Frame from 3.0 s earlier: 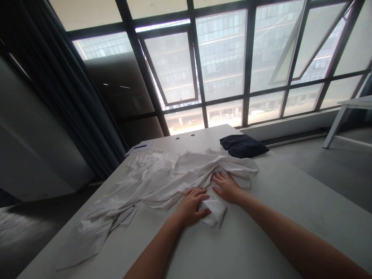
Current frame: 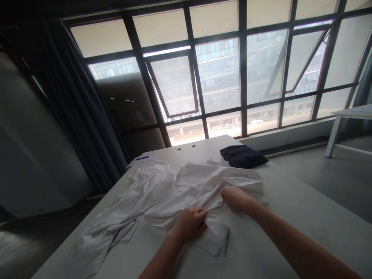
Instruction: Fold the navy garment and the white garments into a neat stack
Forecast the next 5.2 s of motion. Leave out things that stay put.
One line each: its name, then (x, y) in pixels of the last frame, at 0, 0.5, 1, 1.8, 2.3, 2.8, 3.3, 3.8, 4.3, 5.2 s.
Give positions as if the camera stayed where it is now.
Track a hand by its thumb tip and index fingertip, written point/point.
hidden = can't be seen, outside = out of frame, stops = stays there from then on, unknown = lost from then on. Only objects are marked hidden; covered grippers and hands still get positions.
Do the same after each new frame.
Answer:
white shirt: (205, 192) (213, 200) (225, 208) (226, 202) (223, 196) stops
left hand: (204, 225)/(206, 224) (203, 214)/(201, 198) (218, 231)/(213, 215) (198, 210)/(196, 198) (199, 205)/(197, 195) (197, 207)/(191, 194) stops
right hand: (226, 199)/(224, 202) (221, 199)/(218, 188) (224, 195)/(228, 192) (210, 204)/(213, 193) (216, 196)/(216, 186) unknown

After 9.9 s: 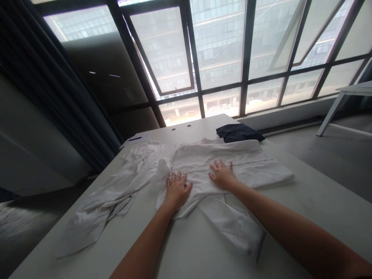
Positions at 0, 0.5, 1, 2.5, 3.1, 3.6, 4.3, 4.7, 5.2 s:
left hand: (190, 184)/(186, 174) (190, 184)/(186, 174) (190, 184)/(186, 174) (208, 203)/(212, 185) stops
right hand: (210, 175)/(210, 166) (210, 174)/(210, 165) (205, 180)/(205, 169) (210, 183)/(205, 176) stops

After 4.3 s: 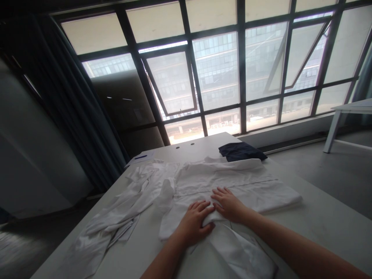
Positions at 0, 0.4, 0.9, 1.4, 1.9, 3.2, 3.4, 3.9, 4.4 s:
left hand: (213, 228)/(217, 208) (213, 228)/(217, 208) (213, 227)/(218, 208) (213, 227)/(217, 208) (214, 224)/(217, 208) (213, 222)/(208, 200) stops
right hand: (214, 205)/(210, 197) (215, 205)/(210, 197) (215, 205)/(210, 198) (215, 205)/(211, 198) (215, 205)/(212, 197) (248, 188)/(246, 179) (221, 206)/(218, 191) (277, 186)/(273, 176) (222, 201)/(220, 188)

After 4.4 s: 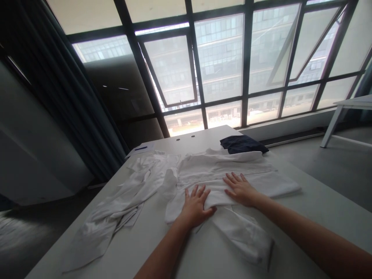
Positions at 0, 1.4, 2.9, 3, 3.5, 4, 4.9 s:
white shirt: (223, 184) (228, 184) (223, 188) (224, 190) (228, 199) (223, 201) (226, 194)
left hand: (216, 209)/(211, 190) (203, 212)/(209, 210) (217, 219)/(219, 213) (218, 222)/(218, 222) (230, 241)/(226, 236) (223, 237)/(230, 223) (215, 236)/(210, 220)
right hand: (224, 191)/(222, 179) (259, 203)/(248, 187) (217, 192)/(214, 182) (219, 198)/(215, 187) (243, 175)/(245, 169) (228, 164)/(222, 152) (232, 170)/(233, 161)

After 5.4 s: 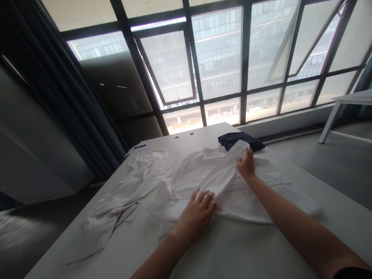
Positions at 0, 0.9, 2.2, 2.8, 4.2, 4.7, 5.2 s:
white shirt: (224, 188) (223, 189) (216, 176) (215, 176) (216, 190) stops
left hand: (212, 219)/(216, 209) (209, 226)/(204, 225) (171, 203)/(166, 205) (165, 193)/(164, 196) (210, 239)/(202, 232) (195, 226)/(194, 224) (207, 232)/(209, 226)
right hand: (240, 160)/(248, 147) (237, 164)/(238, 154) (209, 207)/(208, 204) (212, 204)/(216, 208) (257, 171)/(265, 170) (260, 162)/(264, 165) (286, 180)/(286, 167)

